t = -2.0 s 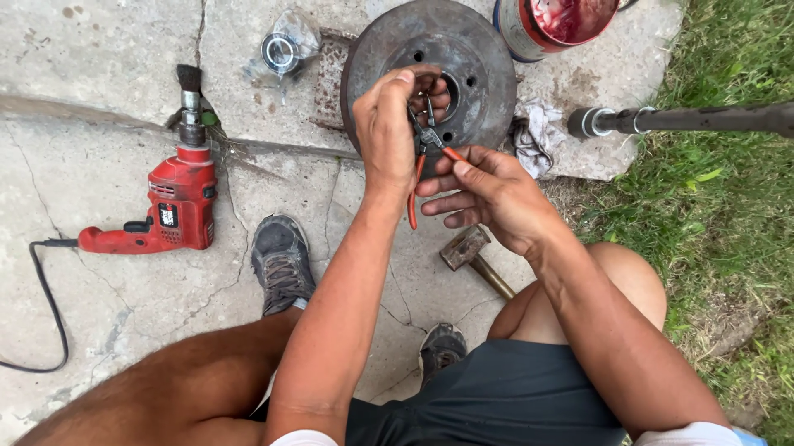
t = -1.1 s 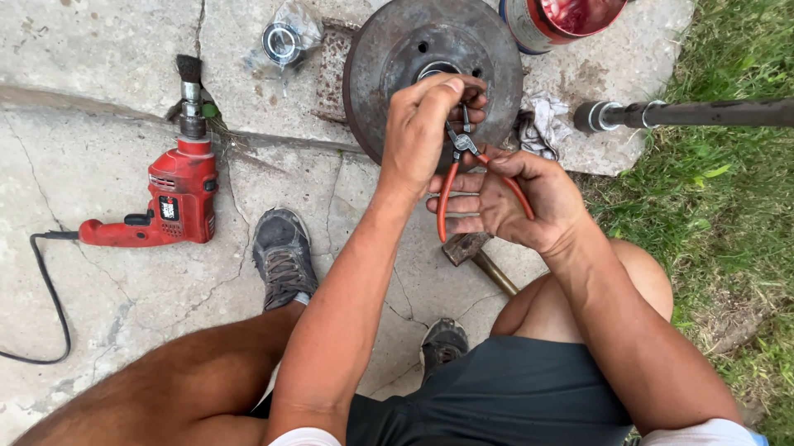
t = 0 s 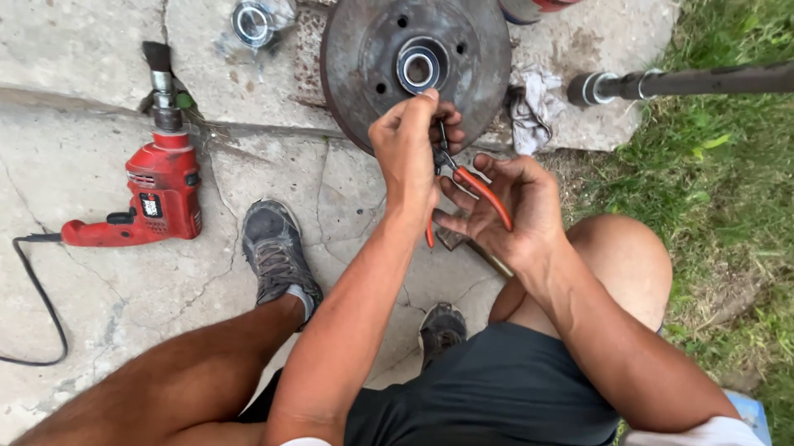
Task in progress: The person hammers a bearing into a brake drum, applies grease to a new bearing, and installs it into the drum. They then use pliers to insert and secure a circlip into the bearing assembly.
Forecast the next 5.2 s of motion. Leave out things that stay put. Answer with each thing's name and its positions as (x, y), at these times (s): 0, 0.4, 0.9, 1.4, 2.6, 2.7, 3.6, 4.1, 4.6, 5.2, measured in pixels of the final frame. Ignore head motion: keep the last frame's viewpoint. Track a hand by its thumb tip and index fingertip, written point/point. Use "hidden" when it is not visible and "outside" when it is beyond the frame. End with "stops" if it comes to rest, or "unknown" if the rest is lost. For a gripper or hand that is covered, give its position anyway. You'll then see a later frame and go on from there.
left hand: (433, 91)/(448, 108) (433, 91)/(450, 105) (441, 85)/(462, 106) (428, 76)/(456, 95) (462, 75)/(482, 116) (462, 75)/(480, 119) (466, 84)/(474, 127) (471, 83)/(479, 125) (478, 91)/(484, 130) (483, 97)/(492, 131)
right hand: (502, 166)/(480, 161) (485, 212)/(423, 197) (492, 202)/(435, 203) (487, 199)/(441, 194) (456, 202)/(433, 191) (457, 206)/(431, 186) (460, 221)/(417, 189) (464, 225)/(422, 191) (465, 230)/(435, 194) (468, 231)/(424, 195)

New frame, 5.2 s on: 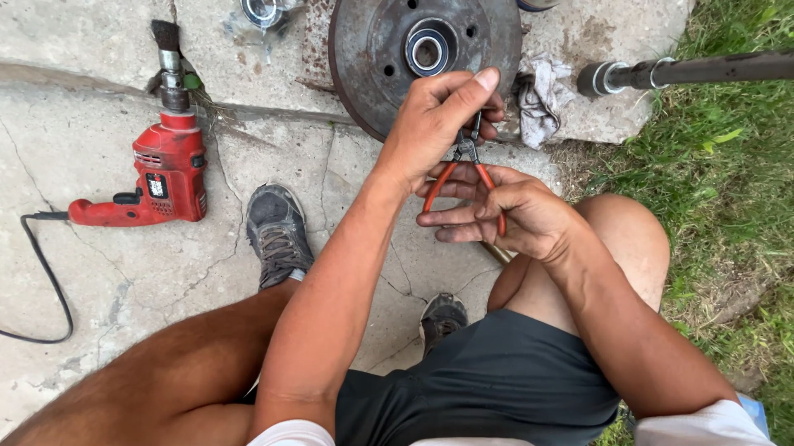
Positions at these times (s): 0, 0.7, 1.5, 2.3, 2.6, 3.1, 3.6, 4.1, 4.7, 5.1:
orange-handled circlip pliers: (466, 157) (473, 170) (466, 170) (467, 165) (469, 165) (470, 164) (470, 156) (509, 70) (460, 52) (457, 49)
dark metal circlip: hidden hidden hidden (462, 107) (462, 108) (460, 106) (455, 102) (455, 43) (411, 51) (411, 49)
left hand: (494, 76)/(502, 112) (501, 82)/(506, 122) (469, 78)/(485, 114) (454, 68)/(479, 109) (447, 66)/(476, 107) (447, 64)/(477, 104) (426, 67)/(455, 80) (331, 59)/(333, 40) (339, 60)/(340, 43) (402, 76)/(385, 56)
right hand: (474, 216)/(431, 180) (479, 194)/(438, 188) (504, 221)/(448, 186) (501, 196)/(439, 185) (503, 196)/(444, 188) (503, 199)/(446, 188) (500, 196)/(443, 179) (534, 107)/(514, 111) (465, 85)/(525, 74) (460, 83)/(518, 65)

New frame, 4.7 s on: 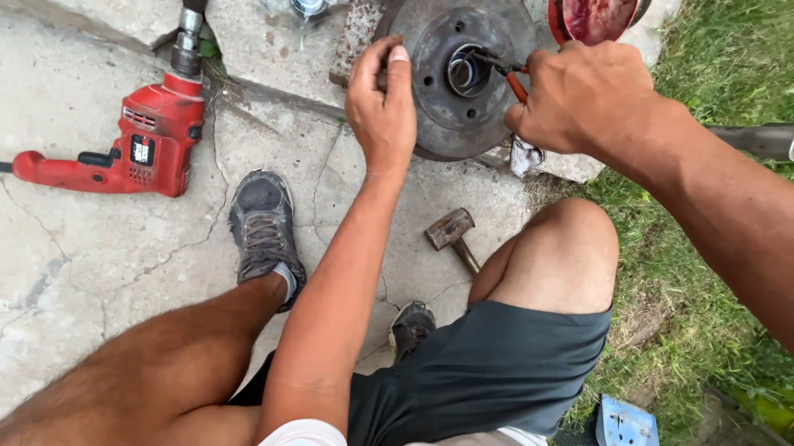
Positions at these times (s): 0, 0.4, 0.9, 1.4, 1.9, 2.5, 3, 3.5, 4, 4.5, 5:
left hand: (399, 56)/(398, 41) (437, 84)/(426, 63) (457, 110)/(454, 79) (444, 119)/(461, 81) (451, 125)/(468, 82) (448, 134)/(469, 81) stops
right hand: (511, 100)/(558, 101) (507, 98)/(552, 93) (508, 98)/(550, 82) (500, 100)/(546, 89) (500, 99)/(550, 102) (502, 103)/(544, 94) stops

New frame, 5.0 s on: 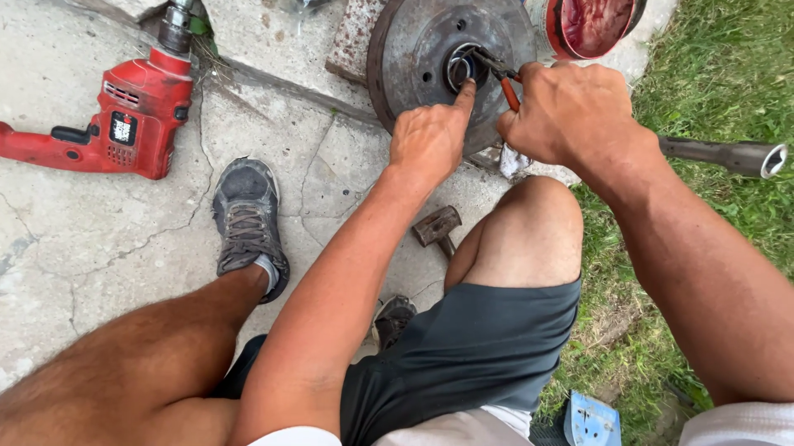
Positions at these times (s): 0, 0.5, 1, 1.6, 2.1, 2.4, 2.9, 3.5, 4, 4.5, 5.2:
orange-handled circlip pliers: (506, 76) (500, 70) (498, 67) (497, 54) (541, 102) (532, 75) (513, 125) (495, 90) outside hidden hidden
left hand: (441, 133)/(469, 80) (440, 135)/(472, 82) (445, 134)/(477, 87) (443, 136)/(476, 81) (464, 135)/(473, 100) (455, 136)/(476, 80) (456, 138)/(474, 79) (460, 140)/(465, 96) (296, 44)/outside unknown
right hand: (507, 110)/(541, 97) (504, 95)/(548, 103) (495, 78)/(541, 82) (506, 68)/(548, 83) (537, 108)/(527, 101) (520, 107)/(513, 95) (518, 129)/(493, 114) (503, 95)/(478, 81) outside/(407, 2) unknown

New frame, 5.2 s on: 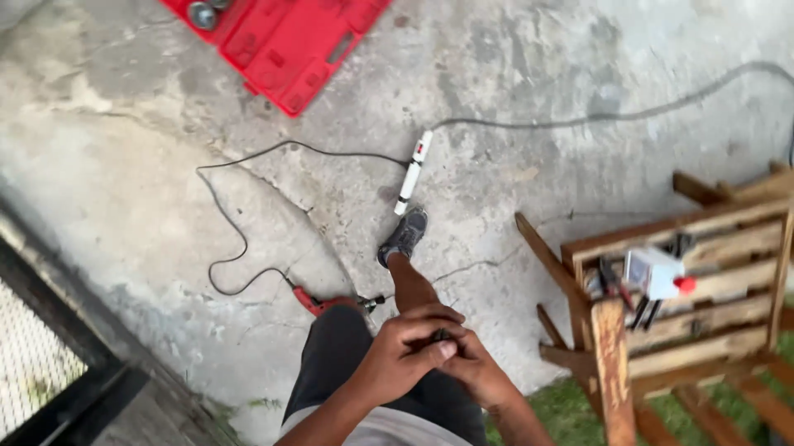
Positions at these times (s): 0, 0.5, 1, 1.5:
orange-handled circlip pliers: (440, 336) (435, 182) outside outside
left hand: (450, 341)/(461, 337) (436, 160)/(446, 151) outside outside
right hand: (433, 357)/(422, 329) (419, 252)/(411, 237) outside outside

